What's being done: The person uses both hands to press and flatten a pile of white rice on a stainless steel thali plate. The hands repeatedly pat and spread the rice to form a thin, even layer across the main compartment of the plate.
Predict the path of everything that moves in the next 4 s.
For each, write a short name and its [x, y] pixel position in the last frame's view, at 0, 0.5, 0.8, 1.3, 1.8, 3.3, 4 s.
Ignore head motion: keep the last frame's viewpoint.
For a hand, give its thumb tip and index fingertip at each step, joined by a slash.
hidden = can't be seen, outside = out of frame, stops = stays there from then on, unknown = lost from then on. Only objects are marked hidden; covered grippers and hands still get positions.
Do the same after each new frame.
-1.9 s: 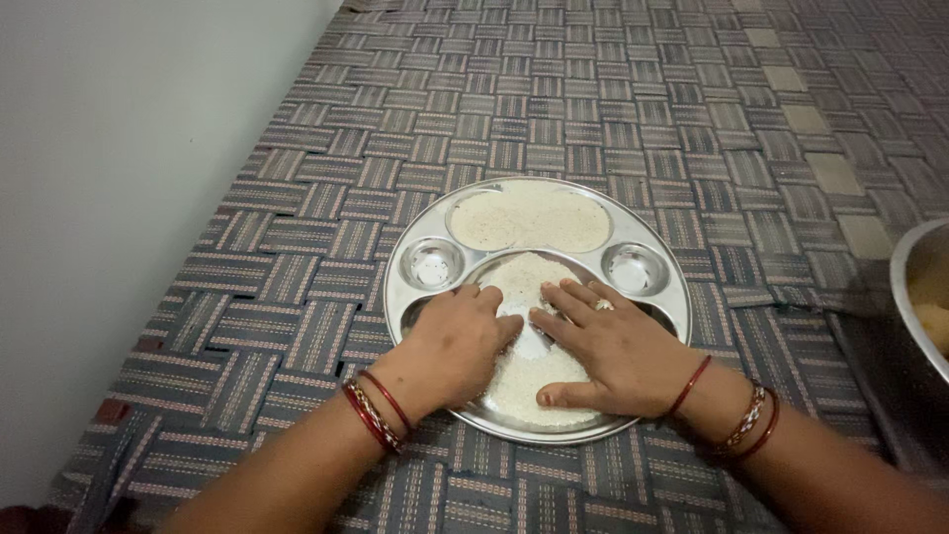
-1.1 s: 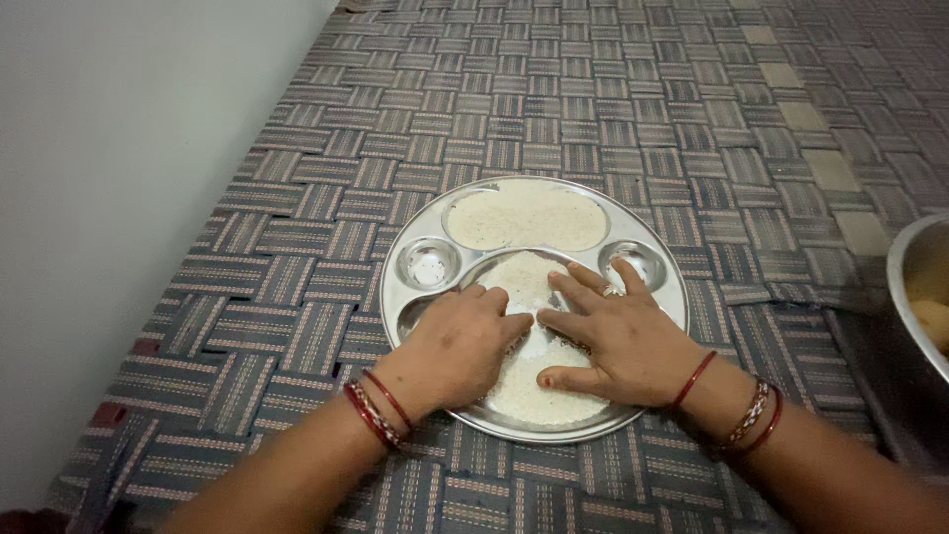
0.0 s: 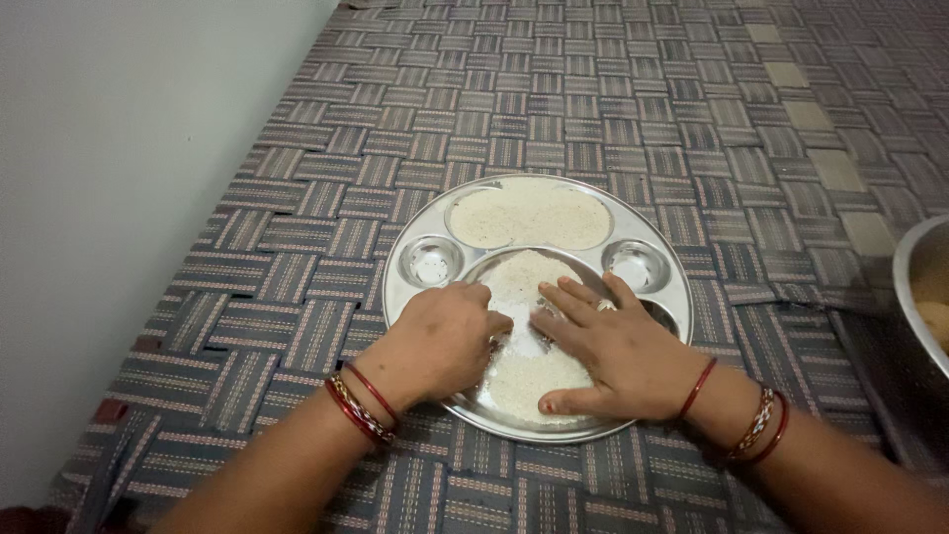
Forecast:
left hand: [485, 345]/[501, 339] [479, 333]/[492, 326] [474, 295]/[463, 285] [497, 311]/[469, 219] [464, 298]/[469, 283] [478, 326]/[489, 315] [482, 330]/[501, 317]
right hand: [541, 407]/[536, 314] [547, 406]/[538, 326] [548, 398]/[547, 325] [543, 407]/[539, 330] [542, 403]/[545, 324] [547, 402]/[539, 331] [542, 406]/[540, 335]

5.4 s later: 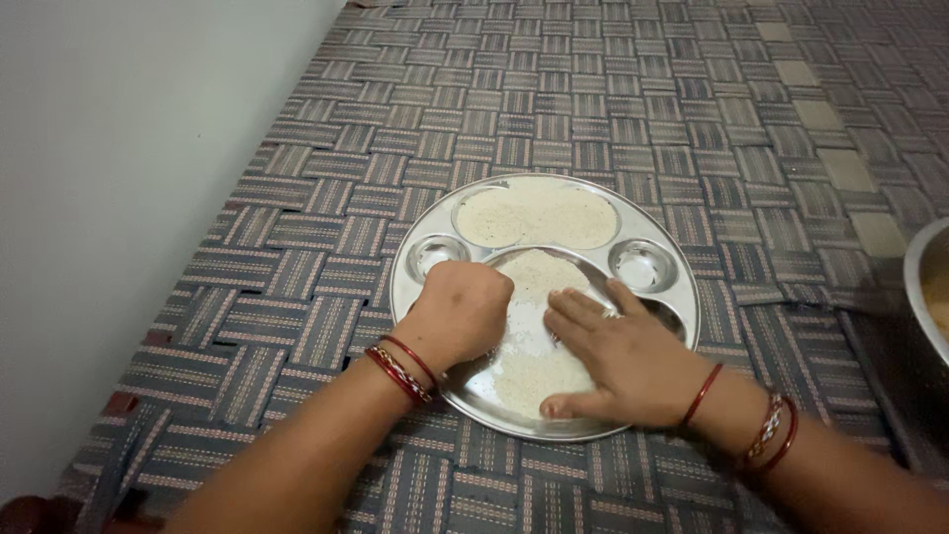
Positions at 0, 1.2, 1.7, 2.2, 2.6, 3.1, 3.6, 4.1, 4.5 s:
pile of white rice: [535, 346] [542, 342] [550, 341] [547, 342] [543, 339] [542, 342] [563, 337] [551, 341] [545, 343]
left hand: [494, 306]/[493, 307] [482, 359]/[485, 349] [530, 377]/[517, 356] [512, 355]/[522, 344] [508, 309]/[520, 277] [487, 305]/[508, 276] [570, 425]/[556, 348] [567, 387]/[538, 314] [523, 358]/[500, 328]
right hand: [545, 413]/[556, 316] [582, 400]/[578, 315] [600, 371]/[578, 318] [595, 379]/[573, 320] [594, 351]/[561, 302] [595, 348]/[564, 308] [608, 341]/[581, 300] [607, 356]/[572, 323] [605, 357]/[572, 311]

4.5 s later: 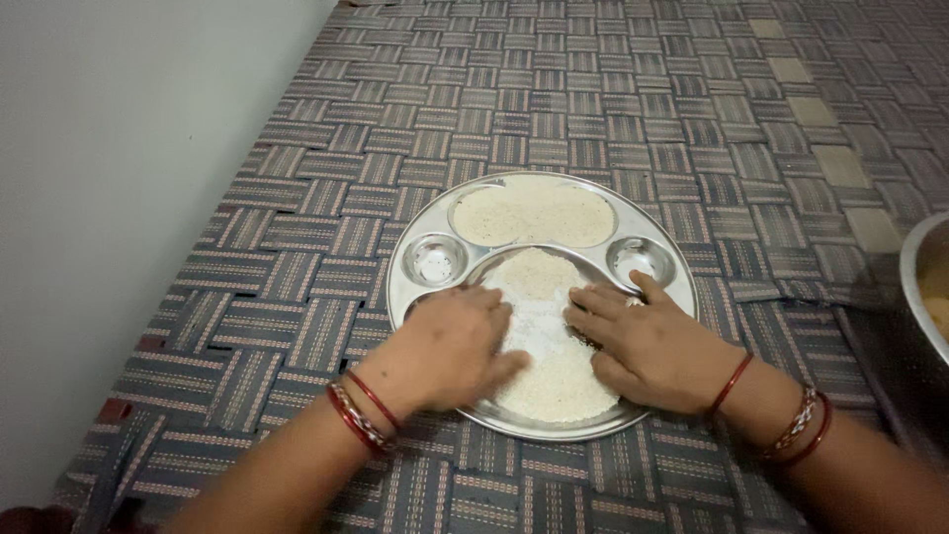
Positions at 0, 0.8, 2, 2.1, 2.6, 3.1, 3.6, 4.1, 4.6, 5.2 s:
left hand: [520, 358]/[496, 328] [527, 365]/[527, 335] [489, 321]/[493, 311] [485, 328]/[491, 316] [493, 340]/[512, 323] [491, 343]/[513, 321] [497, 344]/[519, 323] [489, 335]/[493, 330] [468, 307]/[468, 301] [476, 338]/[502, 323]
right hand: [602, 357]/[569, 310] [613, 348]/[571, 319] [617, 349]/[576, 316] [615, 352]/[575, 319] [592, 372]/[545, 331] [589, 372]/[550, 329] [596, 362]/[556, 316] [602, 377]/[559, 347] [610, 365]/[565, 329] [614, 359]/[567, 325]

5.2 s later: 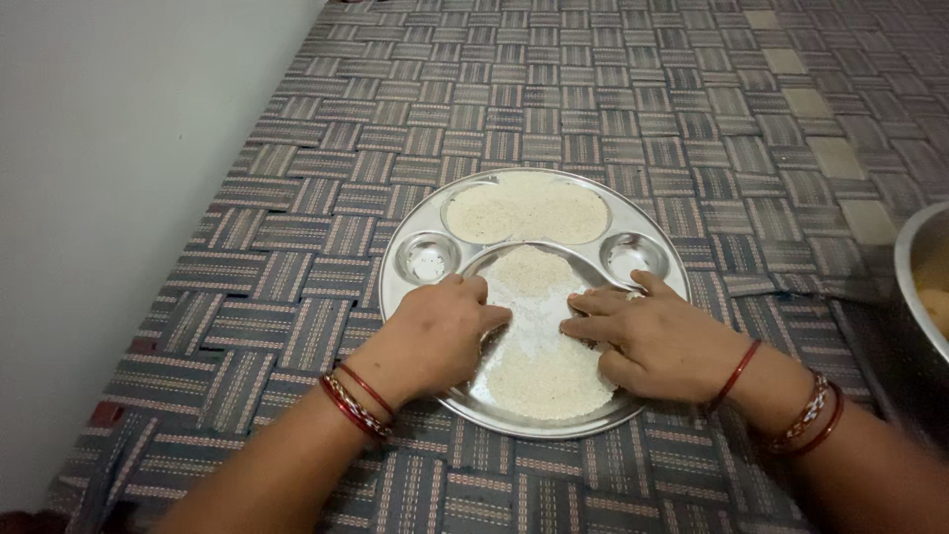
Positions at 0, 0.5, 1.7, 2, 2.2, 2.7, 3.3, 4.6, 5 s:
left hand: [473, 337]/[499, 322] [473, 330]/[483, 324] [504, 392]/[525, 363] [556, 388]/[550, 317] [519, 344]/[536, 288] [494, 345]/[510, 297] [523, 337]/[523, 290] [487, 333]/[484, 332] [477, 333]/[495, 322]
right hand: [611, 356]/[564, 323] [599, 376]/[560, 316] [611, 368]/[572, 307] [609, 359]/[568, 309] [603, 356]/[569, 304] [590, 381]/[537, 336] [597, 361]/[543, 320] [598, 365]/[560, 319] [586, 371]/[546, 307]

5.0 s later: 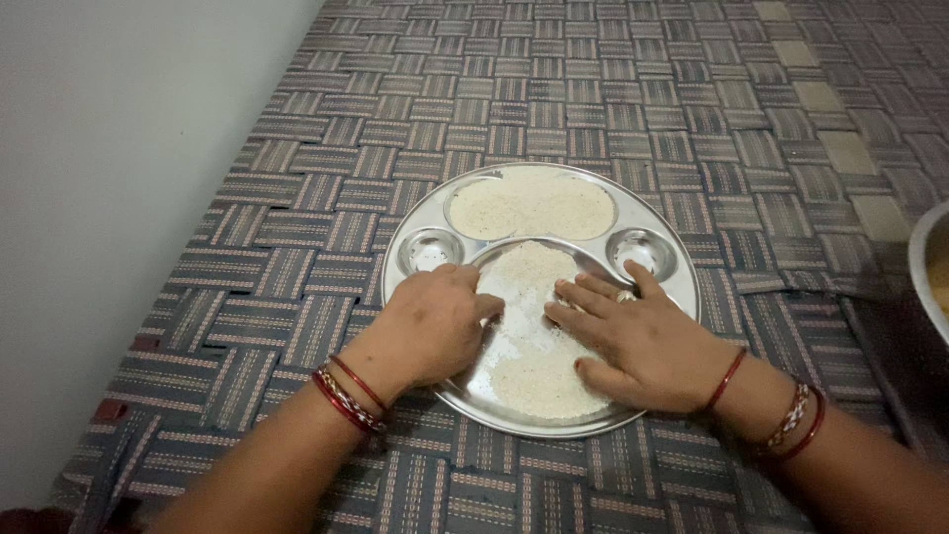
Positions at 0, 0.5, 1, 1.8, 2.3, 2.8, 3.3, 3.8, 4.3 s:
left hand: [481, 328]/[499, 317] [479, 348]/[515, 337] [473, 324]/[494, 319] [509, 318]/[502, 316] [515, 323]/[515, 321] [434, 244]/[429, 243] [507, 340]/[518, 321] [512, 363]/[523, 338] [514, 350]/[520, 311]
right hand: [590, 366]/[550, 302] [583, 380]/[543, 319] [577, 372]/[545, 319] [583, 358]/[550, 309] [590, 347]/[560, 293] [597, 342]/[565, 295] [603, 353]/[572, 294] [576, 379]/[548, 310] [600, 354]/[567, 306]

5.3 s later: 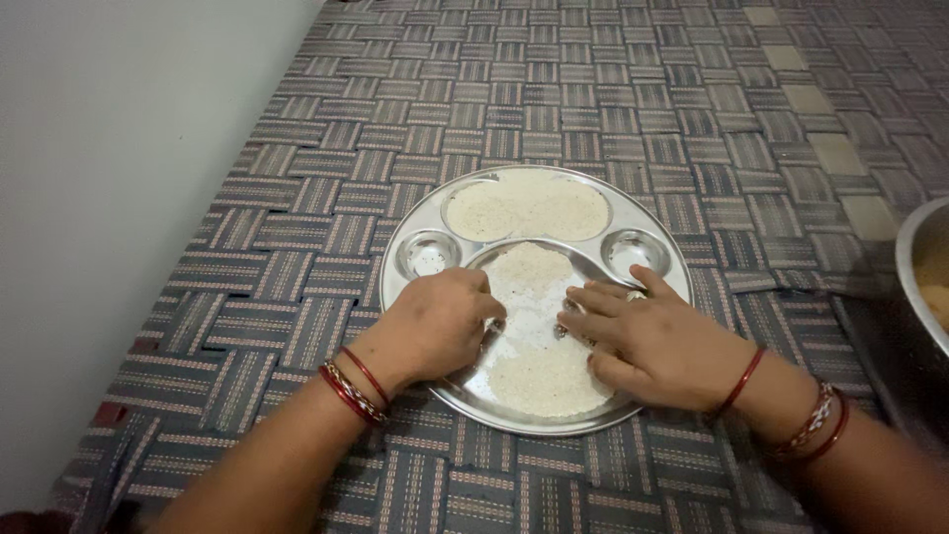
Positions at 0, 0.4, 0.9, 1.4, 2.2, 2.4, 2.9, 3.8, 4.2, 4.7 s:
pile of white rice: [535, 337] [543, 337] [534, 338] [538, 341] [549, 342] [554, 342] [551, 342] [533, 336] [550, 332] [546, 339]
left hand: [476, 328]/[497, 320] [499, 350]/[515, 334] [483, 330]/[504, 314] [502, 352]/[526, 343] [532, 341]/[524, 341] [530, 336]/[527, 343] [534, 328]/[530, 322] [476, 311]/[480, 300] [557, 422]/[539, 380] [518, 391]/[493, 365]

